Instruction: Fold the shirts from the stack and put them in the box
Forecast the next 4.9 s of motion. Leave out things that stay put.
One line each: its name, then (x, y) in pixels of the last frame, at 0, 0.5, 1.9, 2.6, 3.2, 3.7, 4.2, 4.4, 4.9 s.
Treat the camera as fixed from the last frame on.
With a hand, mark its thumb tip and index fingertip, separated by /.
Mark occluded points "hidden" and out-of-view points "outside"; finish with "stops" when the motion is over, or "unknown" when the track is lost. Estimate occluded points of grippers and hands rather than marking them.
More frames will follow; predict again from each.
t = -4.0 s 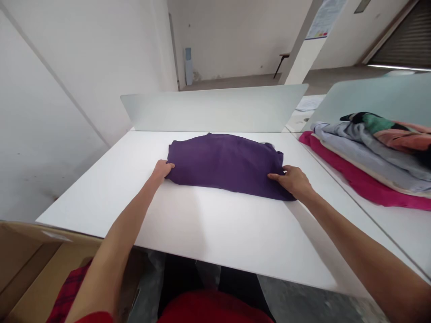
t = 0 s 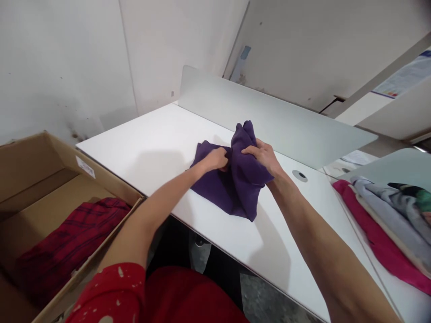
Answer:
purple shirt: (232, 178) (226, 173) (227, 171) (227, 174) (229, 172) (223, 174) (217, 176) stops
left hand: (230, 153)/(232, 155) (190, 158)/(190, 164) (205, 173)/(205, 160) (189, 171)/(192, 166) (218, 175)/(221, 164) (217, 151)/(220, 143) (210, 142)/(209, 146) (206, 141)/(205, 147) (217, 149)/(220, 145)
right hand: (242, 149)/(245, 148) (206, 164)/(207, 161) (243, 196)/(242, 184) (249, 213)/(244, 217) (236, 211)/(231, 203) (236, 177)/(234, 165) (225, 167)/(234, 157) stops

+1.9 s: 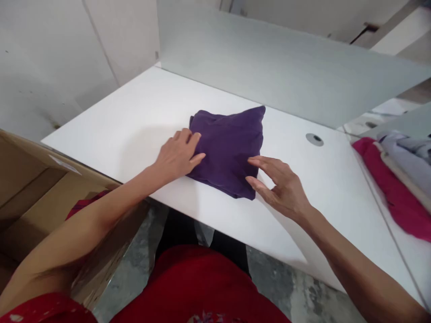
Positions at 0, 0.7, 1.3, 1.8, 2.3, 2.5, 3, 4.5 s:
purple shirt: (227, 151) (227, 153) (229, 151) (222, 153) (216, 156) (215, 156) (218, 155) (220, 163)
left hand: (201, 157)/(199, 140) (181, 156)/(185, 149) (217, 156)/(219, 142) (212, 126)/(216, 116) (204, 115)/(203, 121) (199, 115)/(199, 122) (213, 123)/(217, 117) (198, 117)/(201, 119)
right hand: (247, 178)/(245, 164) (255, 196)/(249, 200) (240, 195)/(234, 186) (238, 157)/(235, 141) (224, 145)/(234, 131) (223, 144)/(236, 133) (225, 143)/(237, 133) (234, 123)/(229, 118)

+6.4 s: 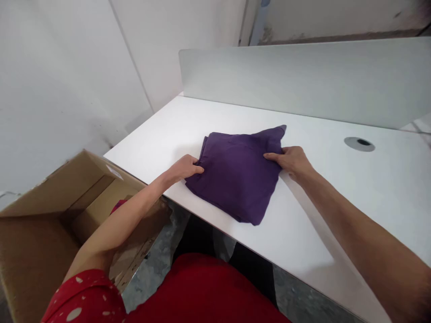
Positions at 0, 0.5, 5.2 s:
purple shirt: (236, 172) (250, 194) (116, 208)
left hand: (202, 173)/(200, 174) (200, 193)/(203, 192) (96, 209)/(85, 212)
right hand: (261, 156)/(268, 156) (272, 169)/(271, 163) unknown

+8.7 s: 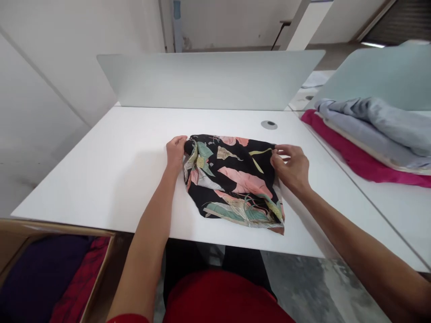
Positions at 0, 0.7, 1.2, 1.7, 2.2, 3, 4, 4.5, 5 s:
black floral shirt: (234, 181) (233, 186) (240, 182) (240, 185) (241, 185) (245, 187) (240, 188) stops
left hand: (187, 138)/(188, 138) (193, 141)/(195, 140) (195, 141)/(196, 141) (207, 155)/(206, 147) (207, 153)/(207, 150) stops
right hand: (273, 154)/(272, 151) (226, 161)/(224, 166) unknown

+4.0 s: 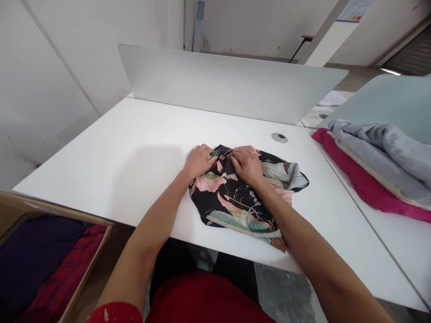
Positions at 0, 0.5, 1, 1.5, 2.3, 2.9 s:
left hand: (215, 156)/(214, 155) (215, 157)/(213, 156) (215, 156)/(214, 155) (214, 156)/(213, 155) (203, 148)/(202, 149) (207, 153)/(213, 153)
right hand: (230, 156)/(227, 158) (231, 157)/(227, 157) (231, 157)/(228, 158) (232, 156)/(227, 158) (249, 147)/(245, 155) (252, 148)/(246, 148)

